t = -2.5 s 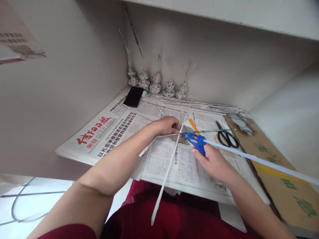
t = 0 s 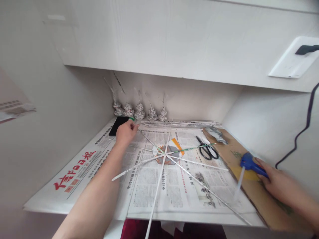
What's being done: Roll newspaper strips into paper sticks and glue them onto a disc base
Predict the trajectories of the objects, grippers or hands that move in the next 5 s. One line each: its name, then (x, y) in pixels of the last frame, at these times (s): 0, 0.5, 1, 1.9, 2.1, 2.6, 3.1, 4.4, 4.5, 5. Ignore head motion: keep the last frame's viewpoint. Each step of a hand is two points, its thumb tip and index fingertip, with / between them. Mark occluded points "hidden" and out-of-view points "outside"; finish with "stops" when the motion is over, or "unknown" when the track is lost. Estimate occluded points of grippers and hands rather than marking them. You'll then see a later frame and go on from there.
rolled newspaper stick: hidden hidden hidden hidden hidden (169, 117) (172, 117) (176, 116) (176, 115) (179, 108)
left hand: (138, 125)/(135, 129) (128, 127)/(128, 128) (135, 133)/(136, 133) (138, 133)/(138, 131) (138, 133)/(138, 131) (138, 133)/(138, 131) (138, 133)/(138, 131) stops
right hand: (258, 173)/(253, 158) (206, 160)/(202, 157) (181, 136)/(179, 136) (168, 123)/(167, 123) (167, 124)/(167, 124) (169, 119)/(167, 118) (170, 118)/(169, 118) (176, 119)/(176, 117) (177, 117)/(178, 116) (192, 108)/(192, 108)

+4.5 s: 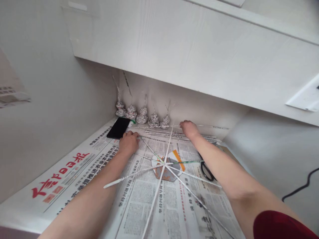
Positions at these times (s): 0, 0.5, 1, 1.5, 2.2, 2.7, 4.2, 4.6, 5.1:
rolled newspaper stick: (180, 125) (185, 119) (169, 134) (155, 134) (155, 135) (153, 134) (154, 128) (158, 142) (187, 146)
rolled newspaper stick: hidden hidden hidden hidden hidden (177, 132) (154, 121) (172, 143) (189, 146)
left hand: (139, 140)/(139, 137) (141, 138)/(139, 136) (131, 122)/(133, 126) (124, 125)/(123, 123) (127, 123)/(126, 122) (126, 123)/(126, 122) (139, 122)/(140, 126) (147, 126)/(144, 132) (147, 130)/(147, 133)
right hand: (181, 128)/(182, 127) (199, 121)/(198, 121) (184, 139)/(185, 139) (180, 136)/(183, 138) (171, 134)/(172, 131) (168, 130)/(168, 129) (168, 127)/(164, 126) (164, 144)/(158, 140) (184, 146)/(180, 141)

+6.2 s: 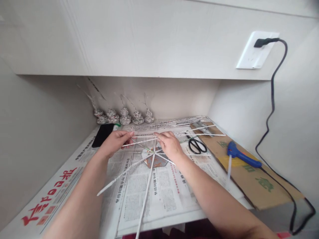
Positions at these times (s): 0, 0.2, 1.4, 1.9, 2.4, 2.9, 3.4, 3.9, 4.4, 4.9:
rolled newspaper stick: (172, 136) (178, 135) (190, 140) (188, 141) (184, 139) (183, 138) (185, 138) stops
rolled newspaper stick: (172, 134) (177, 134) (189, 138) (187, 138) (182, 135) (183, 136) (186, 139) stops
left hand: (136, 133)/(135, 140) (138, 133)/(140, 141) (144, 164)/(145, 163) (140, 167)/(146, 166) (140, 143)/(137, 138) (143, 146)/(143, 147) (146, 149)/(147, 149) (145, 148)/(148, 146) (146, 148)/(145, 149) (148, 150)/(147, 151)
right hand: (159, 139)/(154, 133) (160, 139)/(156, 133) (163, 141)/(163, 143) (159, 144)/(159, 145) (161, 140)/(159, 141) (162, 143)/(161, 143) (153, 147)/(151, 149) stops

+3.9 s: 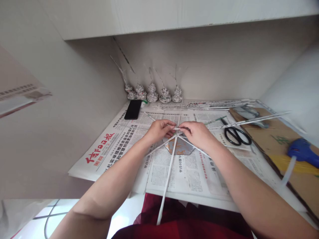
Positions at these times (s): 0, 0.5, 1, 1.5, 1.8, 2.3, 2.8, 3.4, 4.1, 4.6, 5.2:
rolled newspaper stick: (228, 125) (228, 125) (228, 125) (227, 127) (228, 127) (233, 126) (235, 127) (233, 127) (235, 130) (236, 129) (234, 127)
rolled newspaper stick: (230, 125) (230, 125) (230, 126) (229, 128) (230, 128) (236, 127) (237, 127) (236, 127) (237, 130) (237, 129) (235, 127)
left hand: (173, 127)/(175, 126) (174, 127)/(173, 128) (175, 129)/(174, 130) (174, 135)/(175, 133) (173, 136)/(175, 134) (173, 136)/(175, 136) (174, 136)/(178, 136) (174, 136)/(177, 136) (174, 137)/(174, 134) stops
right hand: (181, 128)/(177, 129) (182, 128)/(179, 128) (182, 130)/(178, 129) (184, 132)/(180, 134) (185, 133)/(179, 133) (186, 133)/(179, 135) (186, 133)/(178, 135) (185, 134)/(178, 136) (184, 134)/(178, 135) (187, 130)/(180, 131) (182, 135)/(178, 139)

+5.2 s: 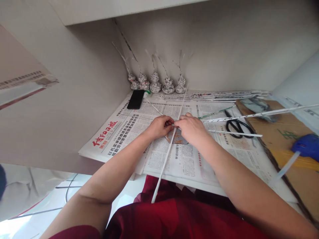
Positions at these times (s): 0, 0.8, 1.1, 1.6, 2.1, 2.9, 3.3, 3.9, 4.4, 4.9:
rolled newspaper stick: (235, 119) (236, 121) (236, 120) (235, 121) (235, 121) (235, 122) (236, 121) (240, 123) (240, 124) (237, 123)
left hand: (172, 127)/(174, 125) (172, 128)/(174, 124) (172, 128)/(174, 125) (172, 128)/(174, 124) (172, 128)/(174, 124) (172, 128)/(174, 124) (172, 128)/(174, 124) (169, 125)/(173, 121) (166, 130)/(167, 130) (172, 125)/(174, 124)
right hand: (181, 125)/(177, 129) (182, 124)/(176, 126) (182, 125)/(176, 128) (186, 120)/(179, 122) (187, 121)/(179, 123) (184, 124)/(177, 126) (184, 123)/(177, 126) (185, 121)/(179, 122) (183, 121)/(177, 122) (183, 122)/(176, 122)

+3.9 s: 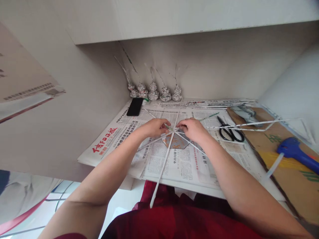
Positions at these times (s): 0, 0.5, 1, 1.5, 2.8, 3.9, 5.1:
rolled newspaper stick: (228, 127) (228, 127) (225, 127) (223, 128) (223, 130) (225, 127) (226, 136)
rolled newspaper stick: (229, 128) (229, 129) (227, 128) (224, 128) (223, 133) (226, 129) (227, 137)
left hand: (167, 131)/(170, 127) (164, 135)/(165, 136) (169, 131)/(171, 129) (168, 131)/(171, 128) (170, 128)/(172, 128) (173, 126)/(174, 124) (178, 121)/(177, 118)
right hand: (181, 127)/(176, 128) (179, 127)/(174, 128) (180, 128)/(173, 128) (180, 128)/(173, 129) (181, 127)/(176, 128) (179, 127)/(175, 125) (178, 118)/(181, 116)

